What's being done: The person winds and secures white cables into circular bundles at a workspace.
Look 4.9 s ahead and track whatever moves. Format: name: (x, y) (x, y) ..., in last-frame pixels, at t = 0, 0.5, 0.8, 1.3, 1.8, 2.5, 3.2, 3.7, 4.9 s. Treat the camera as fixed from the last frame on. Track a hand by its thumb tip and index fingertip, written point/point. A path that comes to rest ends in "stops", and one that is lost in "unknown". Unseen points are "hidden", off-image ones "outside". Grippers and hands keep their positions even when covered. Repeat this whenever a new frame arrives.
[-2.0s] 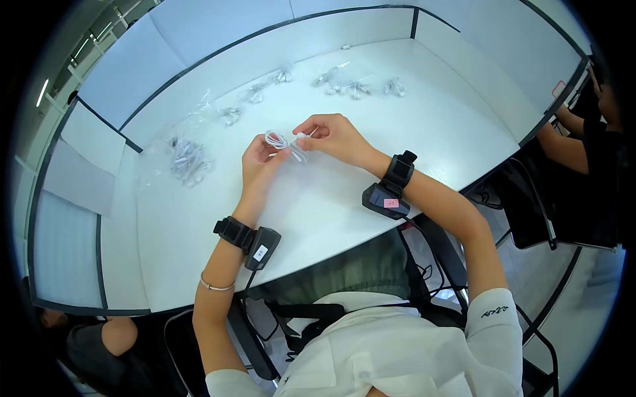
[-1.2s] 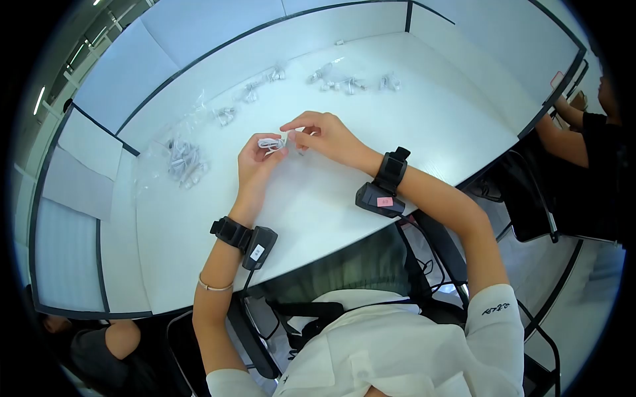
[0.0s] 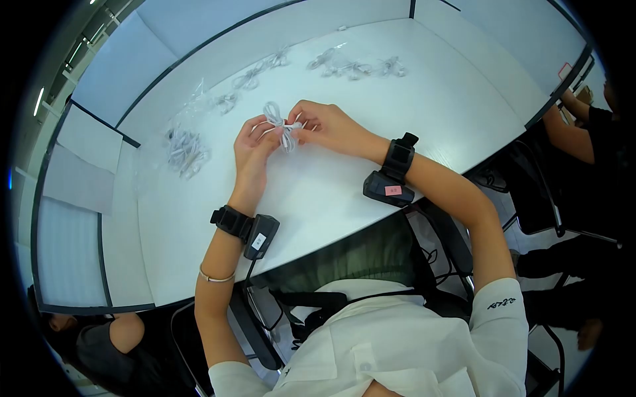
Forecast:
left hand: (279, 130)/(271, 118) (286, 132)/(278, 121) (289, 134)/(280, 122) (288, 133)/(279, 122) (288, 134)/(279, 122) (291, 136)/(284, 127) (291, 140)/(285, 129) (291, 137)/(283, 129) (291, 139)/(288, 130)
right hand: (294, 135)/(289, 123) (296, 126)/(294, 119) (296, 129)/(294, 119) (299, 121)/(291, 115) (297, 122)/(285, 119) (296, 128)/(295, 125) (297, 129)/(296, 132) (296, 128)/(298, 128) (300, 134)/(303, 129)

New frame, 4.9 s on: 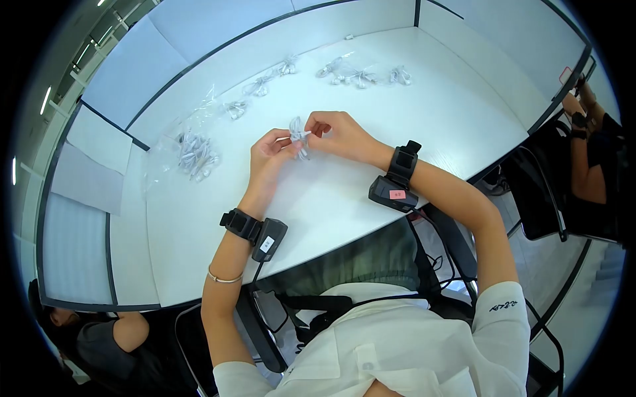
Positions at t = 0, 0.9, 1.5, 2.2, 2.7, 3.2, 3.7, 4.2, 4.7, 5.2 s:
right hand: (309, 141)/(312, 136) (303, 134)/(305, 135) (305, 135)/(307, 135) (309, 138)/(301, 136) (311, 140)/(300, 134) (307, 139)/(296, 128) (304, 141)/(296, 130) (307, 135)/(300, 120) (310, 135)/(307, 137) outside

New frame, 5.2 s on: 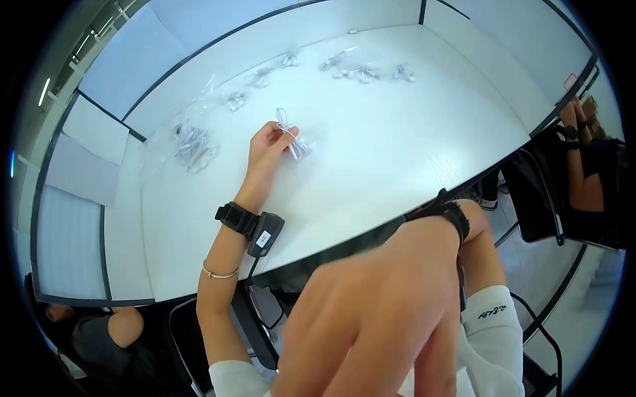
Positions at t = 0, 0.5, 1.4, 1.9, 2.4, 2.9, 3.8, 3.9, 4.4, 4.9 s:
white earphone cable: (291, 135) (291, 135) (293, 136) (294, 148) (275, 131) (278, 120) (280, 128) (281, 126) (283, 132) (289, 136)
left hand: (295, 129)/(289, 134) (294, 131)/(289, 134) (293, 132)/(289, 134) (295, 132)/(297, 130) (274, 123)/(283, 124) (280, 126)/(277, 115) (284, 131)/(276, 125) (287, 132)/(284, 130) (281, 139)/(280, 129) (287, 140)/(290, 129)
right hand: outside outside outside (264, 217)/(263, 216) (286, 133)/(285, 125) (294, 121)/(293, 124) (294, 116)/(295, 127) (295, 113)/(298, 120) (293, 114)/(299, 125) (304, 95)/(301, 105)

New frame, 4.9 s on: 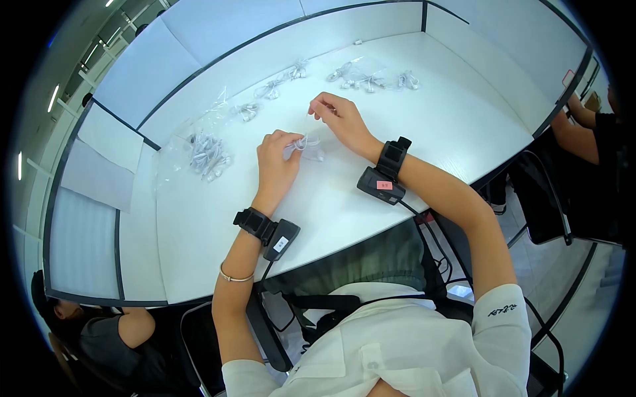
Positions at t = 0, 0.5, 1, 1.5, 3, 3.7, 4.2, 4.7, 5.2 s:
white earphone cable: (300, 145) (298, 136) (283, 131) (287, 130) (294, 138) stops
left hand: (299, 149)/(301, 138) (303, 140)/(305, 137) (289, 135)/(289, 132) (291, 134)/(284, 131) (292, 135)/(291, 138) (290, 133)/(287, 136) (298, 137)/(292, 136) (297, 135)/(291, 135) (299, 139)/(296, 134)
right hand: (314, 106)/(311, 115) (313, 117)/(311, 111) (299, 142)/(303, 142) (301, 132)/(304, 131) (301, 139)/(301, 130) (303, 137)/(295, 126) (306, 138)/(306, 131) (305, 138)/(305, 133) (303, 135)/(300, 130)

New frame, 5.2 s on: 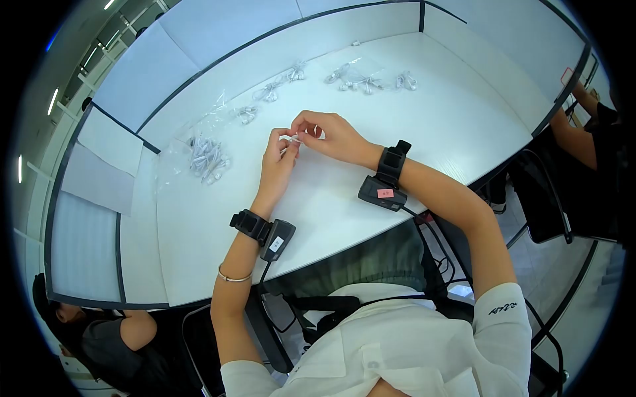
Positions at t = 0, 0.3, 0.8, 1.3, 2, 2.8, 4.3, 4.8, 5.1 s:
white earphone cable: (291, 139) (294, 136) (298, 138) (280, 137) (279, 138) (291, 139) (305, 138) (307, 140) (273, 132)
left hand: (297, 141)/(294, 136) (296, 141)/(292, 133) (295, 149)/(293, 133) (278, 142)/(284, 131) (286, 144)/(280, 132) (286, 148)/(286, 148) (302, 147)/(299, 144) (303, 148)/(299, 146) (275, 134)/(280, 137)
right hand: (301, 137)/(298, 132) (305, 139)/(297, 128) (314, 116)/(313, 112) (303, 135)/(305, 138) (300, 136)/(303, 144) (319, 97)/(322, 107) (391, 53)/(384, 58) (399, 53)/(393, 58) (406, 58)/(399, 63)

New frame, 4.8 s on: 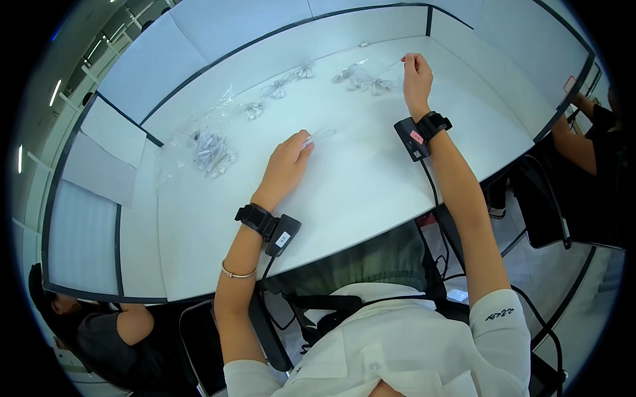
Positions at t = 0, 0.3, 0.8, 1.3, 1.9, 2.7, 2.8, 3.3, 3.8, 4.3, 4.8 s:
white earphone cable: (315, 137) (281, 128) (233, 144) (285, 119) (288, 119) stops
left hand: (312, 145)/(307, 143) (283, 130)/(288, 133) (238, 148)/(237, 129) (274, 121)/(268, 107) (283, 126)/(285, 107) (281, 125)/(286, 105) (281, 127)/(286, 106) (284, 129)/(286, 109) (282, 128)/(287, 106) (280, 129)/(287, 107) (277, 131)/(285, 109)
right hand: (408, 56)/(402, 61) (415, 61)/(408, 65) (439, 66)/(438, 61) (297, 94)/(295, 79) (292, 113)/(286, 101) (292, 116)/(282, 109) (291, 116)/(281, 108) (294, 121)/(288, 117) (296, 120)/(287, 117) (292, 115)/(287, 111) (291, 115)/(286, 113)

